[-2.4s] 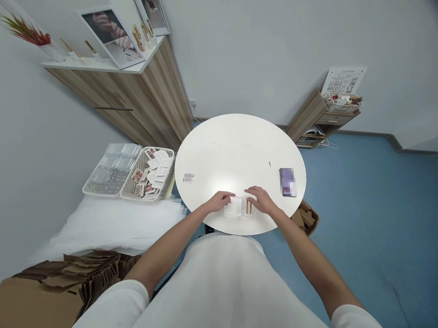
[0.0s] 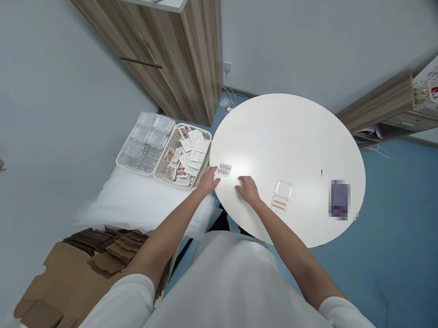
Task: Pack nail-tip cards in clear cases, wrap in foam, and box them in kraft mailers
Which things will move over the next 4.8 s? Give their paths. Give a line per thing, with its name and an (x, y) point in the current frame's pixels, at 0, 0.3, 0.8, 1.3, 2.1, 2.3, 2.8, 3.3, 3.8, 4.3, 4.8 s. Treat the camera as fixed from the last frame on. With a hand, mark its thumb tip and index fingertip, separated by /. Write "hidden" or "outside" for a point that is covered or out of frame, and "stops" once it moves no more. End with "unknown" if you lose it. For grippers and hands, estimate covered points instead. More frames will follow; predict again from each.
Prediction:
clear plastic hinged case: (281, 196) (281, 196) (281, 196) (281, 196) (281, 196) (281, 196) (281, 196) (281, 196) (282, 197) (291, 206) (298, 214)
nail-tip card: (224, 169) (225, 170) (226, 173) (256, 192) (280, 209) (279, 205) (279, 204) (279, 203) (279, 205) (290, 214) (296, 222)
left hand: (220, 179)/(218, 168) (219, 176)/(221, 160) (220, 176)/(224, 164) (246, 197)/(253, 182) (272, 216)/(276, 201) (271, 212)/(275, 197) (271, 210)/(276, 197) (270, 210)/(276, 194) (272, 206)/(274, 204) (283, 213)/(277, 207) (289, 222)/(284, 213)
right hand: (238, 186)/(238, 178) (228, 179)/(233, 167) (229, 179)/(232, 169) (258, 202)/(264, 187) (285, 220)/(287, 204) (284, 216)/(286, 200) (284, 214)/(285, 198) (283, 213)/(284, 198) (287, 212)/(286, 200) (300, 221)/(297, 208) (313, 209)/(303, 202)

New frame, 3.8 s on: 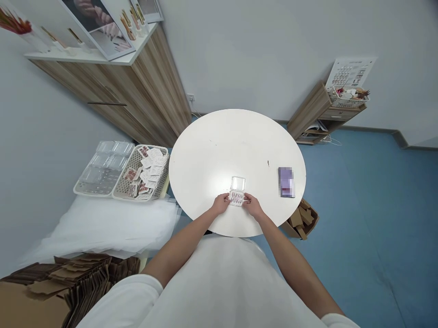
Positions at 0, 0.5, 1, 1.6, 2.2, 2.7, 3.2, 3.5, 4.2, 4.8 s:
clear plastic hinged case: (237, 191) (238, 195) (240, 198) (241, 197) (241, 200) (240, 202) (244, 202) (249, 201) (224, 193) (183, 178)
nail-tip card: (236, 199) (238, 202) (240, 206) (240, 205) (241, 200) (240, 202) (244, 202) (249, 201) (224, 193) (183, 178)
left hand: (230, 202)/(232, 200) (231, 203)/(229, 199) (232, 206)/(231, 202) (232, 206)/(234, 203) (233, 202)/(236, 200) (232, 201)/(237, 202) (240, 208)/(241, 208) (245, 207)/(245, 208) (218, 198)/(216, 191) (182, 185)/(180, 177)
right hand: (243, 204)/(243, 194) (247, 206)/(246, 196) (251, 191)/(246, 188) (250, 192)/(247, 186) (254, 197)/(249, 191) (249, 205)/(249, 199) (252, 205)/(253, 199) (256, 205)/(257, 197) (229, 203)/(228, 190) (188, 186)/(187, 177)

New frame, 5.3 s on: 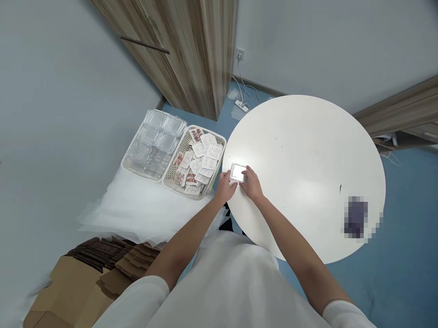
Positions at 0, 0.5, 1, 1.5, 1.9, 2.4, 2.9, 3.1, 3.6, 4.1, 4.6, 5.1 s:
white foam wrap sheet: hidden hidden hidden hidden hidden hidden (145, 217) (142, 214) (142, 212) (139, 213) (131, 225) (227, 206)
left hand: (236, 184)/(231, 170) (235, 183)/(230, 170) (237, 186)/(226, 169) (233, 217)/(223, 201) (224, 262)/(216, 244) (192, 257)/(182, 238) (166, 212)/(166, 207) (162, 205)/(168, 203) (163, 206)/(168, 206) (164, 208)/(163, 210) (162, 217)/(154, 218) (223, 233)/(217, 211)
right hand: (242, 184)/(241, 174) (242, 184)/(241, 173) (242, 191)/(248, 174) (261, 220)/(260, 205) (245, 240)/(239, 234) (198, 236)/(193, 228) (182, 218)/(177, 211) (178, 214)/(174, 204) (179, 209)/(172, 200) (172, 209)/(166, 205) (165, 218)/(150, 216) unknown

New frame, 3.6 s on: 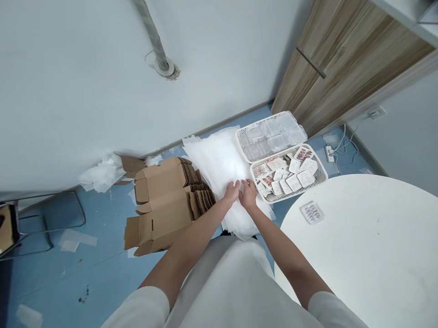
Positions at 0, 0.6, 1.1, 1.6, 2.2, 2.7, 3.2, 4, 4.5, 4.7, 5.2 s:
clear plastic hinged case: (312, 212) (312, 212) (312, 212) (312, 212) (312, 212) (312, 212) (312, 212) (312, 212) (313, 212) (315, 222) (338, 304)
nail-tip card: (312, 212) (312, 212) (312, 212) (312, 212) (312, 212) (312, 212) (312, 212) (312, 212) (313, 212) (315, 222) (338, 304)
white foam wrap sheet: (222, 171) (221, 171) (224, 177) (320, 239) (366, 309) (340, 294) (335, 291) stops
left hand: (237, 181)/(233, 182) (238, 182)/(230, 182) (237, 189)/(226, 183) (292, 252)/(293, 230) (317, 288)/(320, 268) (309, 287)/(310, 257) (315, 291)/(328, 279) (303, 232)/(305, 211) (301, 217)/(303, 204) (305, 226)/(308, 214) (327, 310)/(328, 298)
right hand: (241, 192)/(241, 181) (240, 188)/(237, 181) (251, 194)/(241, 184) unknown

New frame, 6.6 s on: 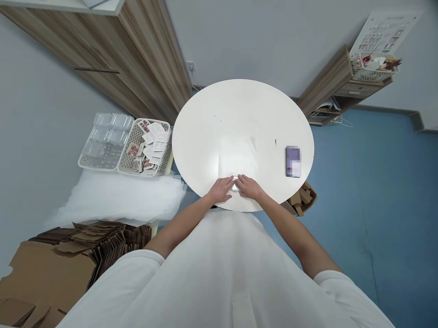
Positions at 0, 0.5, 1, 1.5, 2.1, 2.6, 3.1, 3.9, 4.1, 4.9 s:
white foam wrap sheet: (237, 167) (238, 167) (236, 170) (234, 167) (233, 169) (234, 168) (232, 176) stops
left hand: (231, 197)/(237, 183) (229, 190)/(236, 187) (229, 192)/(235, 188) (227, 179)/(230, 180) (222, 177)/(224, 173) (229, 191)/(234, 181) (229, 194)/(232, 189) (219, 175)/(217, 177) (216, 177)/(215, 177) (230, 192)/(237, 181)
right hand: (241, 192)/(235, 184) (240, 199)/(238, 182) (247, 193)/(241, 188) (245, 177)/(241, 177) (248, 179)/(244, 174) (239, 190)/(237, 183) (238, 194)/(238, 189) (246, 177)/(244, 177) (246, 176)/(244, 174) (246, 182)/(250, 178)

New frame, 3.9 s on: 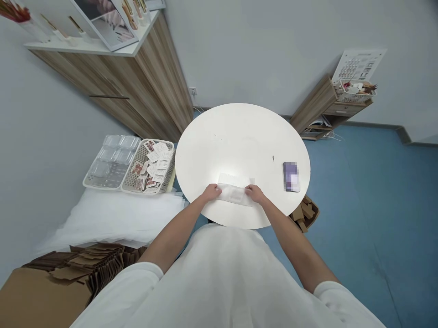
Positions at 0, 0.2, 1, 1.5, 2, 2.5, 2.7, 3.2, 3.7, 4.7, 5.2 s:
left hand: (221, 192)/(219, 193) (218, 193)/(217, 193) (231, 208)/(239, 197) (234, 208)/(238, 193) (228, 203)/(225, 192) (225, 197)/(214, 193) (225, 200)/(223, 199) (235, 203)/(236, 201) (232, 202)/(235, 193) (231, 198)/(229, 197) (226, 195)/(223, 190)
right hand: (247, 192)/(245, 192) (247, 192)/(245, 190) (247, 197)/(251, 193) (242, 197)/(241, 196) (240, 202)/(239, 191) (239, 204)/(236, 193) (239, 204)/(236, 193) (239, 197)/(236, 192) (238, 201)/(236, 192) (238, 193)/(239, 196) (242, 198)/(245, 190)

